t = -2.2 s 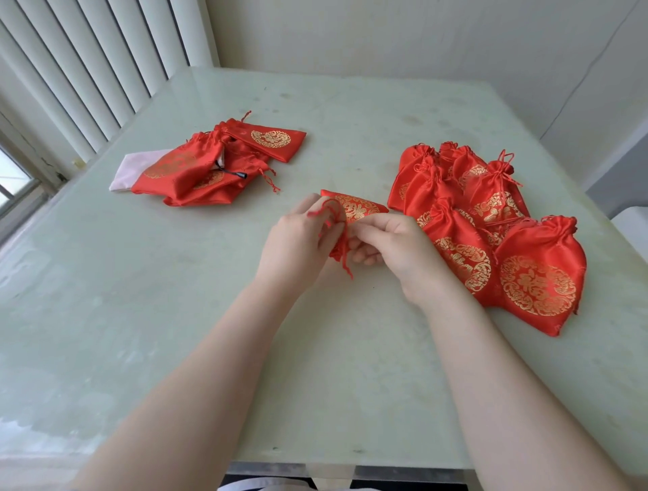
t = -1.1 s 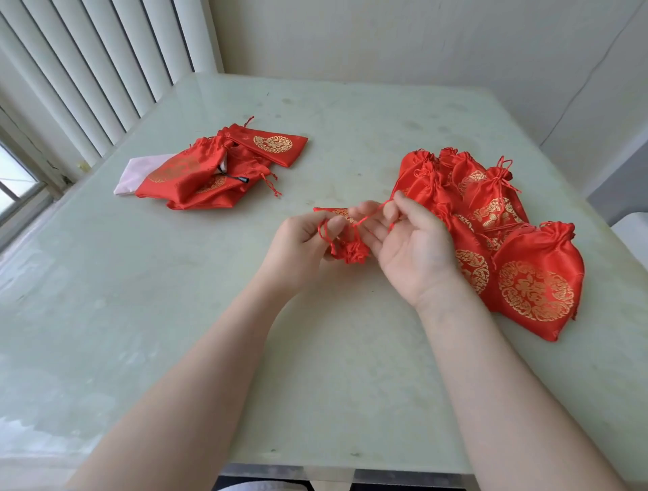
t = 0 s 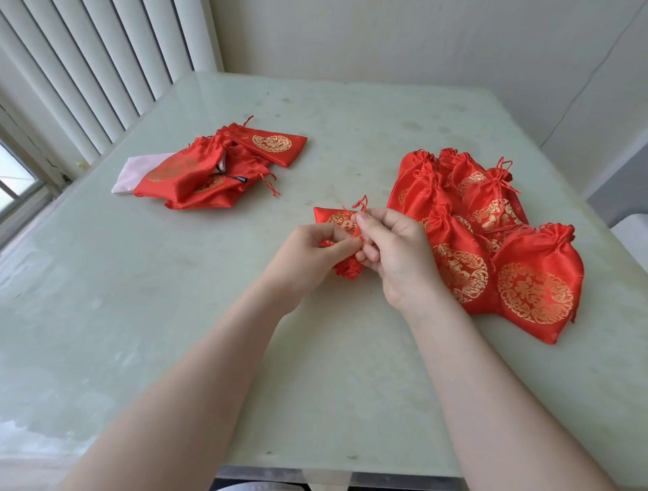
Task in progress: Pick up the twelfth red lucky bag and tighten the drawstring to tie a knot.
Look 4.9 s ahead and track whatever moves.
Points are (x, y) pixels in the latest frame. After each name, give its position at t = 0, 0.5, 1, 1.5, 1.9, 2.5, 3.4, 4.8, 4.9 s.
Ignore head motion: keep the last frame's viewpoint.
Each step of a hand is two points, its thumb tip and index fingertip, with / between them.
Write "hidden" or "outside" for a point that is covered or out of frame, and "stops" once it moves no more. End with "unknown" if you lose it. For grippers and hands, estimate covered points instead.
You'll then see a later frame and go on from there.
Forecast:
red satin drawstring bag with gold emblem: (341, 227) (346, 237) (336, 231) (334, 229) (342, 227) (344, 216) (350, 216) (368, 161) (372, 161)
left hand: (358, 239)/(356, 252) (350, 250)/(344, 266) (351, 238)/(346, 264) (346, 232)/(350, 249) (345, 241)/(349, 249) (334, 229)/(334, 232) (343, 227)/(337, 236) (360, 162)/(347, 170) (359, 178)/(359, 175)
right hand: (356, 214)/(355, 220) (355, 217)/(338, 205) (348, 225)/(341, 192) (340, 241)/(338, 227) (348, 236)/(353, 226) (347, 228)/(345, 236) (350, 236)/(349, 234) (381, 151)/(363, 132) (381, 152)/(365, 138)

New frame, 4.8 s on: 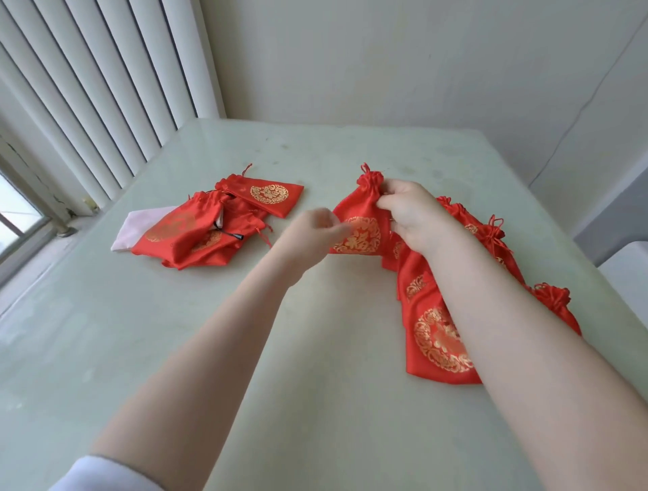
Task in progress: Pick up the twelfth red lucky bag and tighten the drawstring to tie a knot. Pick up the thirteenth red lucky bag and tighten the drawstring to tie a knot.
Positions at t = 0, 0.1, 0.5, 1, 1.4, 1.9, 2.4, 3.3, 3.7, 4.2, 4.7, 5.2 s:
red satin drawstring bag with gold emblem: (264, 193) (264, 193) (264, 193) (269, 187) (316, 194) (339, 254) (331, 228) (337, 261) (348, 286) (332, 298) (335, 284) (346, 293)
left hand: (353, 223)/(341, 231) (353, 234)/(353, 232) (335, 215)/(332, 207) (278, 201)/(271, 188) (304, 187)/(308, 189) (319, 239)/(326, 232) (301, 185)/(318, 167) (283, 241)/(307, 257) (286, 250)/(277, 278) (330, 261)/(344, 271) (347, 300)/(344, 309) (332, 276)/(332, 298)
right hand: (374, 208)/(356, 191) (375, 206)/(358, 193) (366, 186)/(356, 180) (320, 195)/(314, 197) (334, 179)/(333, 195) (351, 208)/(344, 211) (380, 166)/(354, 171) (409, 226)/(390, 248) (380, 245)/(374, 272) (305, 320)/(307, 320) (353, 267)/(351, 275) (405, 236)/(376, 279)

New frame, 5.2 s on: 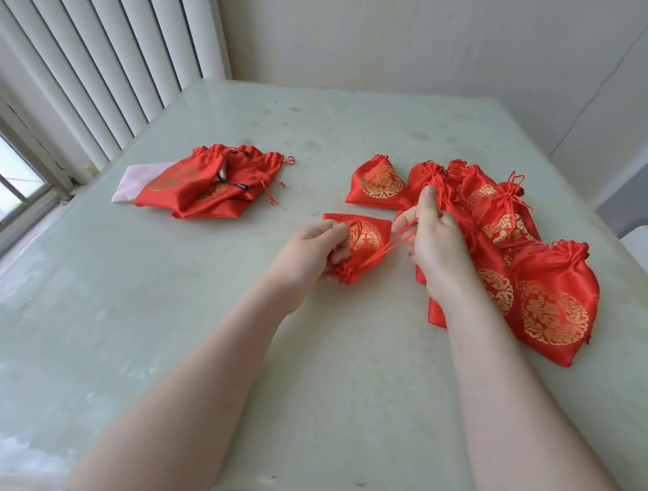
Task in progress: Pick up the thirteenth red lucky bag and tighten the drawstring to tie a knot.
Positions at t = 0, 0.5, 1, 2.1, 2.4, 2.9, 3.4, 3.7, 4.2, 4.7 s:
red satin drawstring bag with gold emblem: (360, 243) (366, 259) (343, 232) (349, 224) (349, 232) (352, 234) (360, 239) (360, 236) (364, 233) (368, 240)
left hand: (346, 226)/(346, 246) (371, 253)/(359, 276) (347, 236)/(351, 261) (351, 248)/(352, 259) (344, 247)/(344, 246) (347, 238)/(352, 236) (354, 238)/(353, 244) (349, 231)/(348, 244) (329, 231)/(337, 242) (312, 237)/(325, 247)
right hand: (424, 186)/(392, 229) (358, 212)/(351, 209) (358, 246)/(349, 240) (359, 250)/(355, 253) (351, 250)/(351, 257) (348, 240)/(345, 243) (370, 240)/(372, 252) (386, 210)/(395, 227) (387, 205)/(398, 229) (377, 216)/(383, 247)

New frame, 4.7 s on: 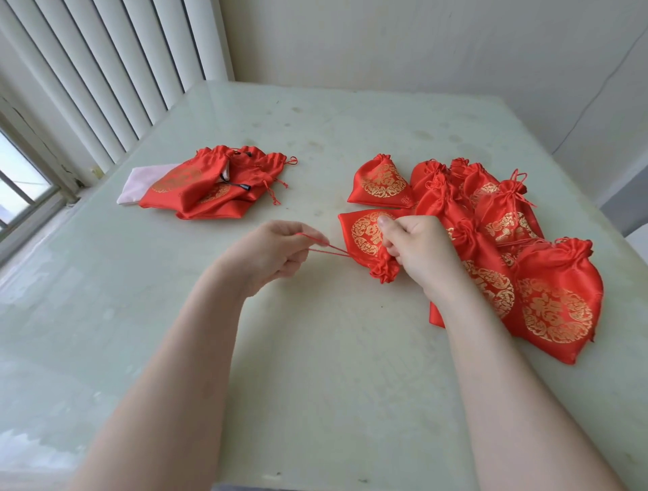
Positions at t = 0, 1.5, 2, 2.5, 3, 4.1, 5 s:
red satin drawstring bag with gold emblem: (371, 239) (355, 235) (370, 259) (369, 266) (363, 262) (365, 249) (371, 248)
left hand: (315, 236)/(328, 246) (343, 239)/(348, 249) (358, 253)/(349, 274) (367, 244)/(351, 272) (361, 233)/(352, 266) (357, 240)/(357, 250) (360, 223)/(351, 225)
right hand: (379, 214)/(385, 245) (377, 224)/(368, 208) (365, 211)/(365, 197) (352, 221)/(350, 187) (357, 243)/(353, 247) (357, 247)/(353, 241) (363, 235)/(356, 238)

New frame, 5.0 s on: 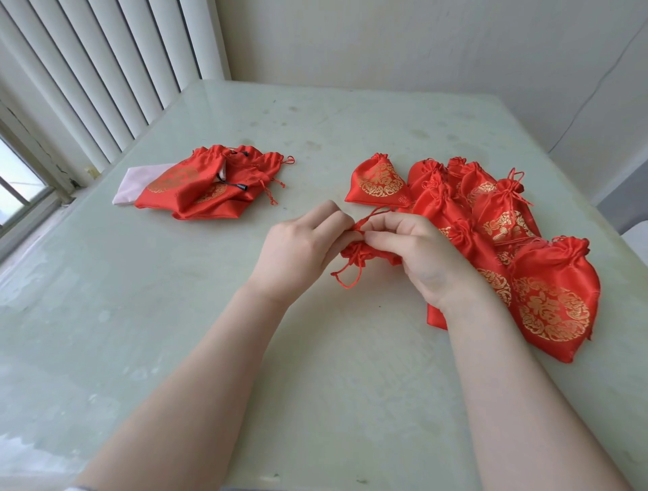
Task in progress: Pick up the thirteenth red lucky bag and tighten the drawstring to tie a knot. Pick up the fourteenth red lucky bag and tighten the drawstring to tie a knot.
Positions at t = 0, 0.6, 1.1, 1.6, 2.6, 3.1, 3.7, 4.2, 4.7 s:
red satin drawstring bag with gold emblem: (369, 248) (372, 269) (389, 283) (380, 286) (340, 245) (349, 257) (383, 192) (374, 188) (374, 188)
red satin drawstring bag with gold emblem: (180, 180) (180, 180) (180, 180) (180, 180) (180, 180) (180, 180) (180, 180) (180, 180) (160, 185)
left hand: (358, 223)/(349, 225) (355, 219)/(355, 218) (357, 215)/(364, 214) (354, 208)/(360, 206) (318, 181)/(336, 196) (326, 192)/(337, 204) (351, 213)/(365, 206) (287, 192)/(297, 188) (190, 192)/(191, 176)
right hand: (360, 235)/(353, 238) (361, 234)/(351, 233) (355, 238)/(356, 228) (349, 233)/(342, 234) (349, 207)/(349, 186) (361, 200)/(353, 215) (399, 193)/(401, 182) (385, 209)/(366, 205) (337, 216)/(321, 216)

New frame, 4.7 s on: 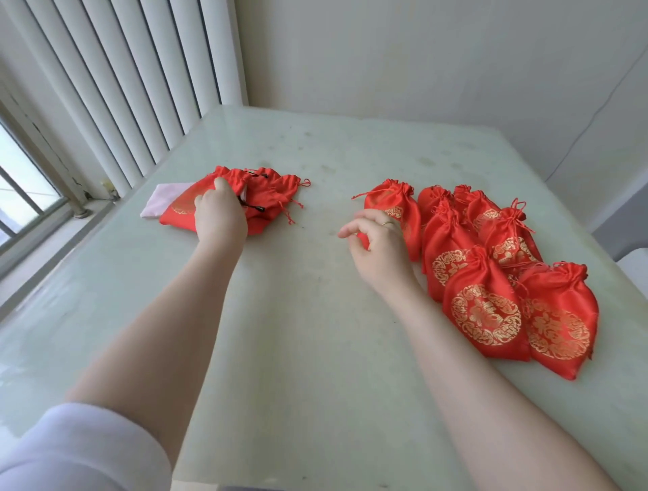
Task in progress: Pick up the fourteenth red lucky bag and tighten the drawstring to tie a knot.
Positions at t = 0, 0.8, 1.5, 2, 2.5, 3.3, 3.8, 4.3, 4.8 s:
red satin drawstring bag with gold emblem: (192, 203) (354, 254) (361, 257) (364, 260) (343, 248) (349, 259) (362, 267) (366, 268) (368, 273)
left hand: (218, 210)/(218, 195) (344, 210)/(353, 220) (309, 216)/(329, 242) (293, 208)/(300, 228) (293, 188)/(285, 218) (350, 218)/(356, 220) (367, 261)/(374, 260) (372, 259)/(369, 280) (384, 276)/(373, 296)
right hand: (355, 236)/(339, 236) (383, 210)/(370, 223) (415, 225)/(405, 229) (420, 230)/(419, 234) (385, 209)/(373, 208) (356, 238)/(363, 247) (371, 242)/(373, 246) (405, 227)/(384, 248) (367, 240)/(356, 240)

